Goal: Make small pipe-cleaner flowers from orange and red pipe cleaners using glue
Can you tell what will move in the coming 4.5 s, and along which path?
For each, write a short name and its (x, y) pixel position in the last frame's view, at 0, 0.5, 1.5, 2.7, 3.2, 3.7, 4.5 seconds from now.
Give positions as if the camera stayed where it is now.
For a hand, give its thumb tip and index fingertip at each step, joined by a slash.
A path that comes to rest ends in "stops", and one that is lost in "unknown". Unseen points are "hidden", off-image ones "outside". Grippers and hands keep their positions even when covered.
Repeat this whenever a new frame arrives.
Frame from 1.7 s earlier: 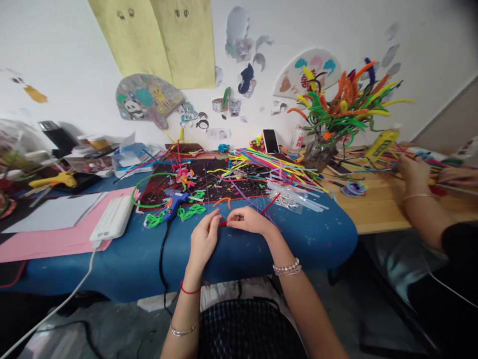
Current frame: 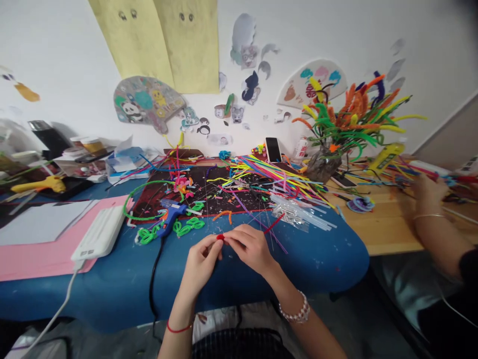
red pipe cleaner with coiled end: (221, 237) (229, 231) (231, 229) hidden (239, 253) (238, 240) (240, 247)
left hand: (223, 240)/(226, 245) (228, 235)/(232, 233) (223, 236)/(228, 232) unknown
right hand: (228, 239)/(222, 239) (234, 232)/(232, 233) (235, 228)/(231, 227) unknown

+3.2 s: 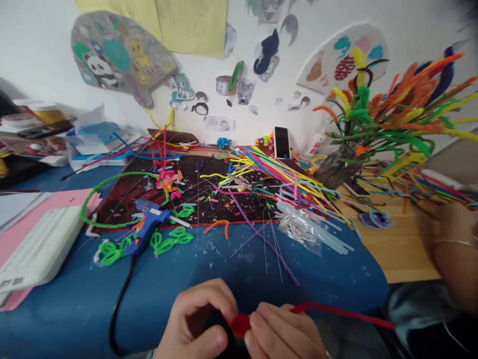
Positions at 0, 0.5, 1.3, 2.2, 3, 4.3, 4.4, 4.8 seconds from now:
red pipe cleaner with coiled end: (241, 325) (240, 293) (241, 300) (242, 294) (239, 277) (247, 274) (247, 273) (251, 273)
left hand: (231, 328)/(237, 331) (234, 290)/(235, 306) (237, 300)/(239, 306) (241, 292)/(241, 290) (240, 281)/(238, 278) (249, 280)/(248, 287) (249, 279)/(249, 284) (254, 277)/(254, 279)
right hand: (253, 341)/(244, 345) (263, 311)/(256, 340) (245, 288)/(250, 309) (260, 298)/(251, 304) (253, 275)/(245, 281) (257, 272)/(247, 272) (258, 273)/(247, 272) (263, 274)/(247, 267)

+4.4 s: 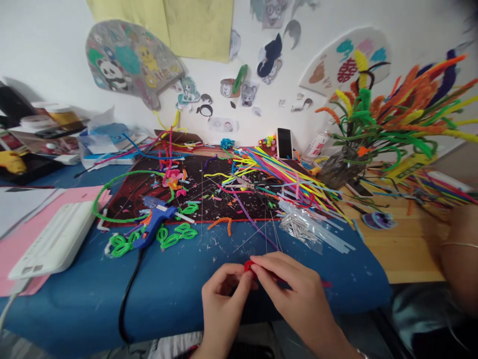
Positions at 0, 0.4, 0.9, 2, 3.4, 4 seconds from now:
red pipe cleaner with coiled end: (249, 266) (252, 266) (244, 259) (247, 269) (245, 274) (241, 273)
left hand: (251, 272)/(251, 277) (256, 270)/(256, 272) (250, 263)/(250, 269) (241, 271)/(247, 268) (163, 257)/(159, 238) (163, 253)/(158, 229)
right hand: (260, 266)/(249, 264) (264, 267)/(249, 260) (260, 270)/(247, 254) (263, 276)/(250, 269) (255, 278)/(247, 276) (253, 276)/(246, 274)

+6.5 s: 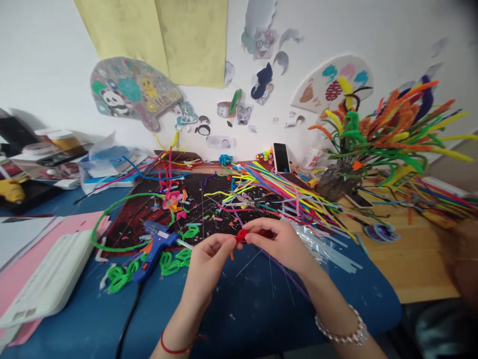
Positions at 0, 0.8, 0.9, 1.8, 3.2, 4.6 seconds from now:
red pipe cleaner with coiled end: (242, 235) (231, 235) (234, 236) (236, 249) (235, 249) (233, 244)
left hand: (238, 238)/(238, 242) (229, 235)/(228, 238) (232, 236)/(232, 241) (237, 250)/(236, 250) (233, 250)/(223, 252) (233, 245)/(230, 249)
right hand: (247, 235)/(241, 229) (242, 236)/(233, 237) (244, 233)/(237, 234) (240, 241)/(242, 245) (239, 245)/(245, 246) (243, 246)/(234, 240)

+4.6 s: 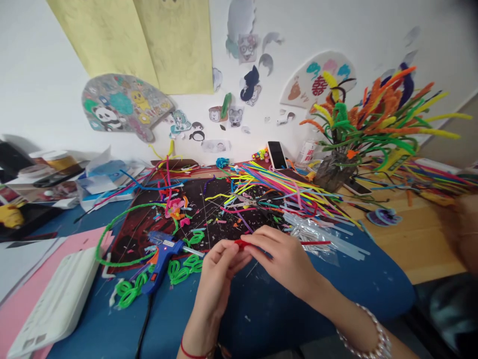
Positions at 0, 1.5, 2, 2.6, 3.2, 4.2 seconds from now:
red pipe cleaner with coiled end: (241, 243) (245, 244) (234, 250) (228, 259) (228, 273) (249, 252)
left hand: (241, 244)/(238, 248) (244, 246)/(243, 244) (226, 245)/(224, 239) (221, 252)/(231, 252) (230, 275)/(236, 274) (255, 259)/(253, 264)
right hand: (251, 245)/(241, 239) (255, 243)/(244, 235) (249, 251)/(240, 251) (242, 259)/(231, 261) (244, 272)/(235, 277) (257, 251)/(252, 252)

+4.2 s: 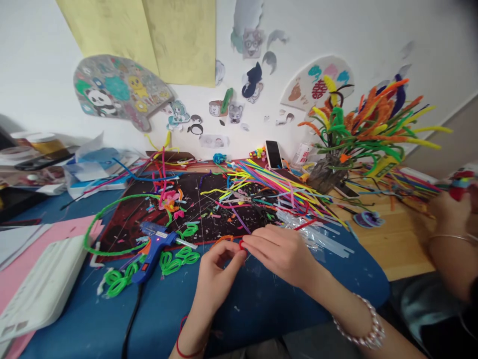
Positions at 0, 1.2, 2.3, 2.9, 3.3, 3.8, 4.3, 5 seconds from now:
red pipe cleaner with coiled end: (242, 245) (244, 250) (258, 261) (260, 259) (261, 263) (256, 255) (253, 254) (269, 291)
left hand: (247, 252)/(245, 257) (241, 248)/(241, 253) (261, 263)/(256, 262) (259, 261)/(257, 252) (261, 260)/(258, 262) (259, 255)/(244, 256) (255, 255)/(240, 265) (274, 291)/(272, 292)
right hand: (250, 244)/(244, 245) (252, 249)/(245, 249) (279, 266)/(266, 271) (272, 267)/(265, 265) (271, 268)/(269, 268) (268, 265)/(263, 262) (268, 263)/(259, 257) (278, 289)/(267, 286)

